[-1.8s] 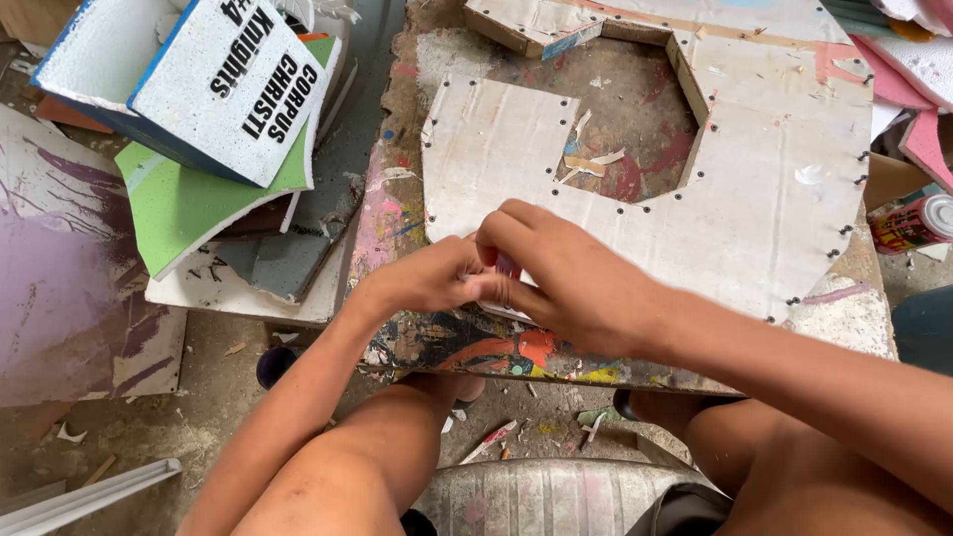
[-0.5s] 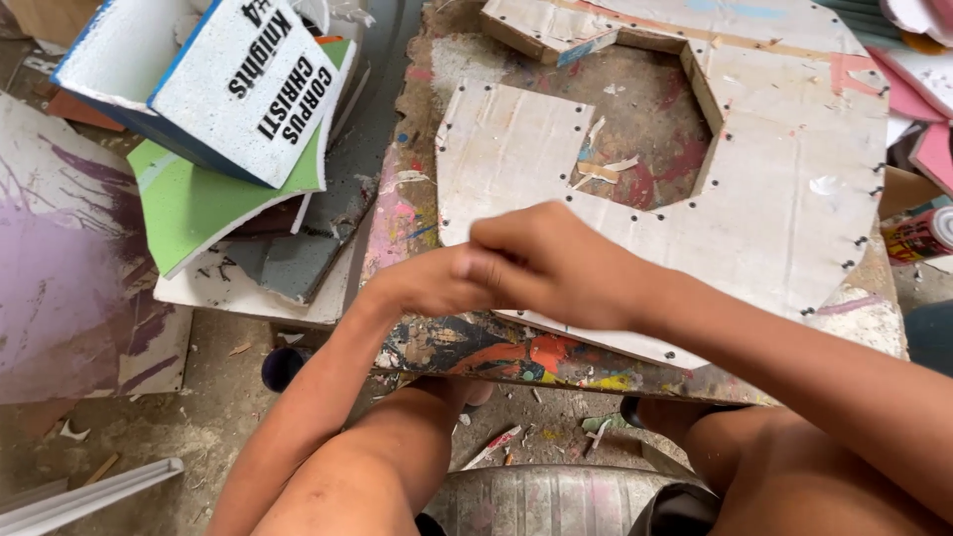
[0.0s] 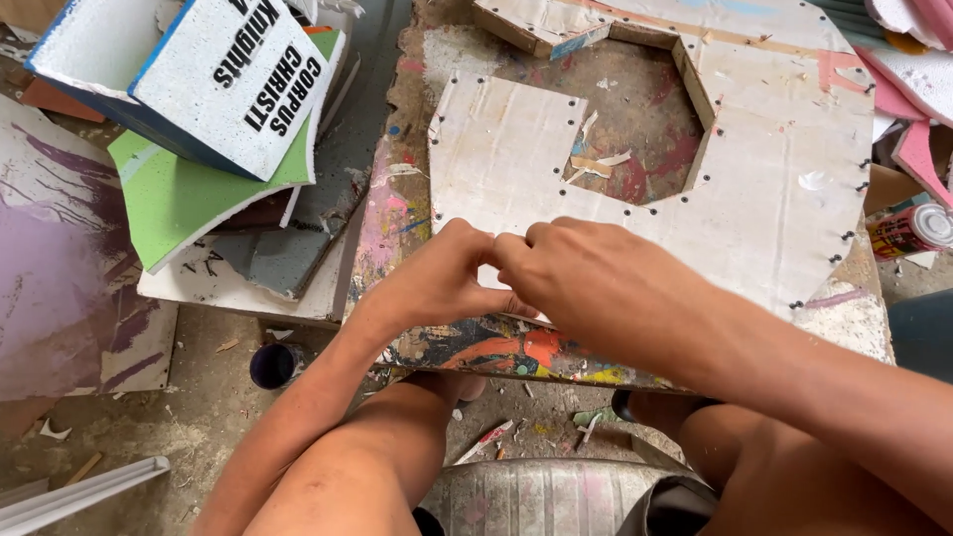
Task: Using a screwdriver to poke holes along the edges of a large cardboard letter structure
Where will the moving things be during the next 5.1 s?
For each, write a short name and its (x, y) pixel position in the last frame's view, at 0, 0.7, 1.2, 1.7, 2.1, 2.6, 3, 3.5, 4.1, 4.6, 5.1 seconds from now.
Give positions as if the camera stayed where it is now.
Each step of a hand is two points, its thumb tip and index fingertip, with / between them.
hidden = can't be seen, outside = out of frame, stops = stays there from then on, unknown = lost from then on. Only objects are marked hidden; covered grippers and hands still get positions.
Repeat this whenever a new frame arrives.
red-handled screwdriver: hidden hidden (530, 266) (513, 279) (521, 257) (511, 275) (518, 279) (528, 285) (527, 283) (525, 281) (533, 252)
left hand: (530, 312)/(512, 297) (549, 312)/(532, 278) (512, 289)/(551, 274) (530, 300)/(529, 270) (536, 309)/(527, 271) (533, 291)/(511, 275) (540, 299)/(521, 272) (540, 301)/(555, 280) (538, 278)/(531, 270) (549, 305)/(541, 282) (528, 289)/(533, 282)
right hand: (552, 296)/(537, 280) (514, 258)/(567, 263) (553, 298)/(493, 302) (523, 291)/(527, 271) (552, 304)/(497, 280) (526, 293)/(536, 273) (537, 297)/(502, 270) (573, 286)/(522, 273) (542, 269)/(534, 247) (516, 308)/(476, 246) (561, 295)/(533, 295)

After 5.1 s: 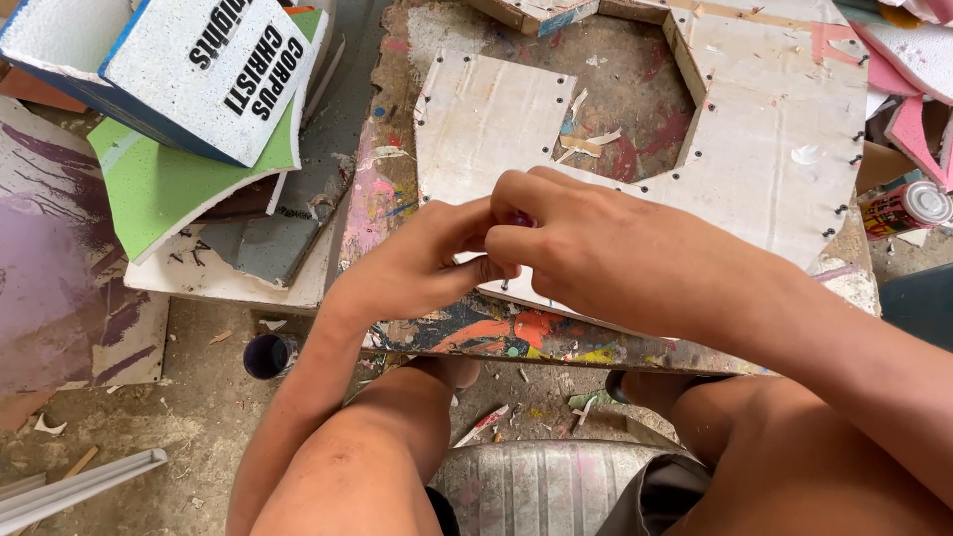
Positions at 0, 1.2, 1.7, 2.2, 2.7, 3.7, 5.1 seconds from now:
large white cardboard letter: (692, 176) (692, 176) (692, 176) (692, 176) (678, 187) (704, 240) (715, 213)
red-handled screwdriver: (515, 226) (514, 242) (515, 244) (527, 256) (750, 164) (882, 270) (925, 114)
left hand: (512, 265)/(516, 257) (547, 274)/(485, 245) (527, 282)/(508, 267) (484, 252)/(499, 211) (486, 84)/(466, 44) (514, 123)/(484, 128) (519, 164)/(485, 144)
right hand: (544, 270)/(516, 269) (501, 277)/(536, 229) (508, 270)/(491, 219) (512, 279)/(529, 260) (748, 101)/(773, 129) (827, 276)/(880, 293) (925, 119)/(910, 95)

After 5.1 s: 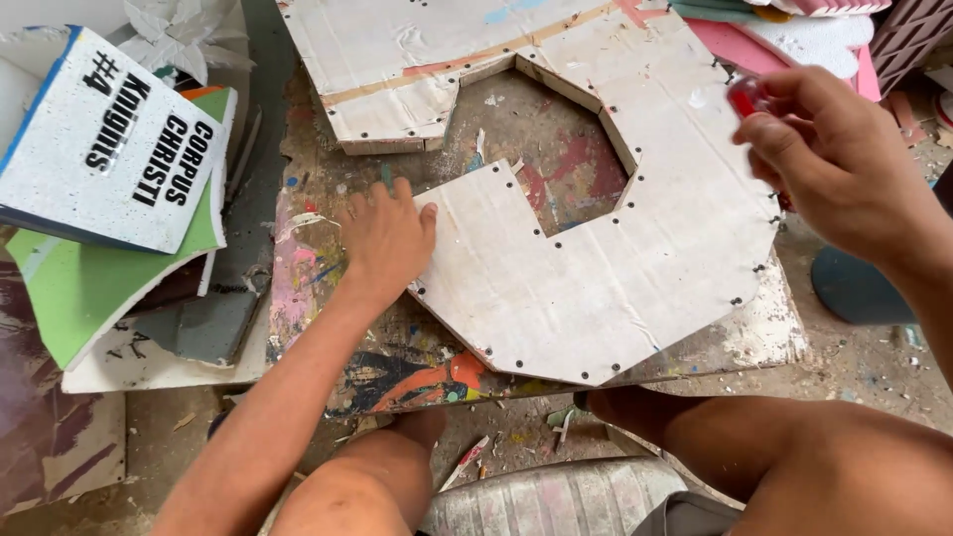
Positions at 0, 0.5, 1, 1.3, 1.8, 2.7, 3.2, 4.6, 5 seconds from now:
large white cardboard letter: (615, 226) (646, 191) (648, 193) (648, 194) (649, 195) (656, 220) (657, 226) stops
red-handled screwdriver: (756, 119) (606, 273) (628, 279) (631, 283) (635, 286) (655, 309) (665, 330) (673, 354) (649, 339)
left hand: (432, 205)/(398, 191) (534, 328)/(513, 246) (532, 326)/(514, 246) (529, 323)/(512, 247) (525, 320)/(512, 247) (523, 319)/(512, 248) (518, 312)/(509, 249) (510, 307)/(507, 247) (511, 306)/(506, 247)
right hand: (756, 124)/(742, 102) (600, 267)/(602, 212) (616, 266)/(621, 239) (621, 268)/(625, 242) (625, 272)/(635, 247) (646, 305)/(653, 273) (649, 345)/(680, 311) (672, 362)/(679, 340) (652, 348)/(653, 324)

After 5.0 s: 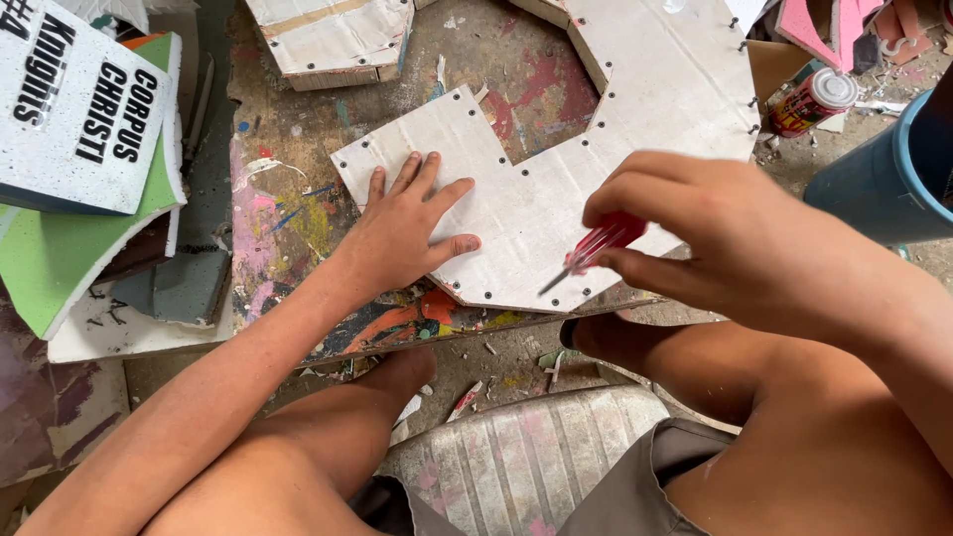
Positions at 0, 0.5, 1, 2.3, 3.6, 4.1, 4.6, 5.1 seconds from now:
red-handled screwdriver: (593, 249) (596, 258) (599, 260) (580, 282) (593, 269) (619, 265) (598, 273) (592, 273)
left hand: (475, 242)/(468, 183) (475, 244)/(468, 184) (475, 243)/(468, 183) (481, 240)/(468, 181) (476, 245)/(465, 182) (475, 244)/(465, 182) (474, 250)/(466, 181) (561, 301)/(581, 309)
right hand: (596, 258)/(597, 232) (604, 263)/(605, 247) (587, 280)/(610, 253) (556, 218)/(560, 283) (626, 188)/(613, 253) (660, 177)/(640, 278) (570, 268)/(612, 255) (575, 337)/(582, 291)

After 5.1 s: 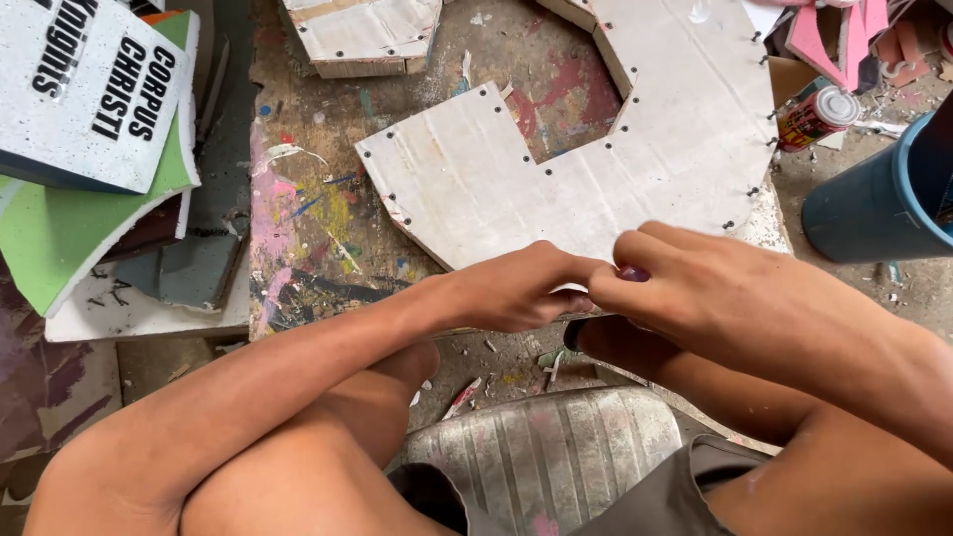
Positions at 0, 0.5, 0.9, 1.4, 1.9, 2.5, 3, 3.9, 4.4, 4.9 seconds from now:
red-handled screwdriver: (625, 277) (635, 284) (619, 276) (598, 263) (620, 251) (623, 267) (617, 277) (617, 266) (624, 272) hidden
left hand: (591, 303)/(609, 312) (599, 304)/(620, 303) (613, 299)/(656, 284) (606, 282)/(604, 270) (626, 273)/(629, 265) (620, 271)/(612, 273) (646, 308)/(635, 246) (631, 328)/(640, 267) (612, 300)/(642, 267) (644, 287)/(633, 286)
right hand: (608, 338)/(617, 294) (616, 302)/(697, 299) (610, 336)/(625, 278) (626, 275)/(642, 256) (608, 313)/(678, 287) (630, 318)/(650, 278) (625, 320)/(659, 301) (621, 287)/(588, 228) (643, 307)/(578, 237) (624, 312)/(637, 295)

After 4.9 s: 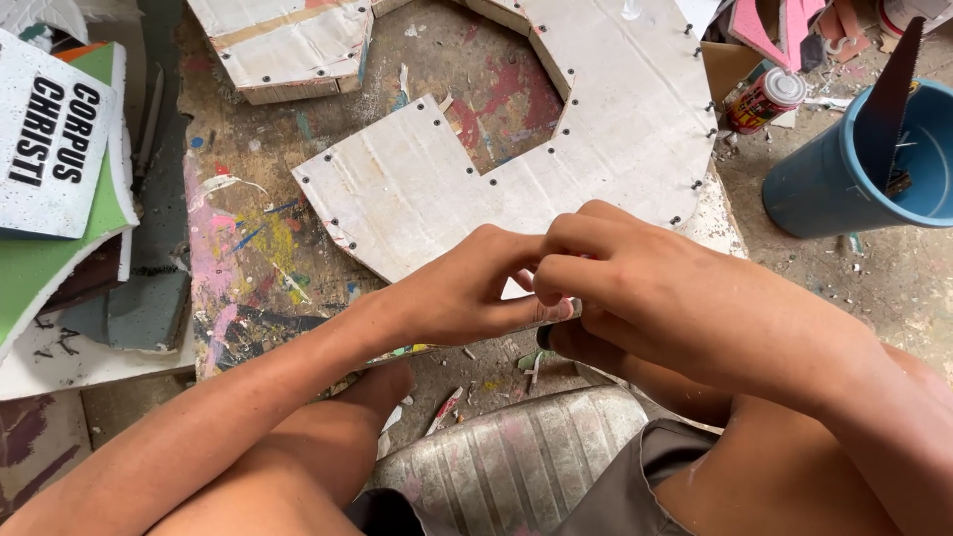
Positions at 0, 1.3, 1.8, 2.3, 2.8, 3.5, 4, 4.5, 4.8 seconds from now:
red-handled screwdriver: hidden (534, 276) (457, 287) (457, 284) (455, 293) (461, 274) (465, 280) stops
left hand: (574, 304)/(565, 303) (555, 299)/(546, 276) (476, 300)/(473, 297) (478, 298)/(472, 296) (463, 317)/(480, 305) (440, 307)/(454, 310) (451, 312)/(459, 310) (455, 307)/(453, 309) (463, 306)/(445, 309)
right hand: (555, 333)/(564, 315) (554, 293)/(575, 287) (472, 305)/(471, 294) (466, 301)/(456, 289) (454, 316)/(455, 296) (442, 290)/(493, 243) (449, 298)/(503, 269) (451, 301)/(508, 274) (449, 303)/(505, 276)

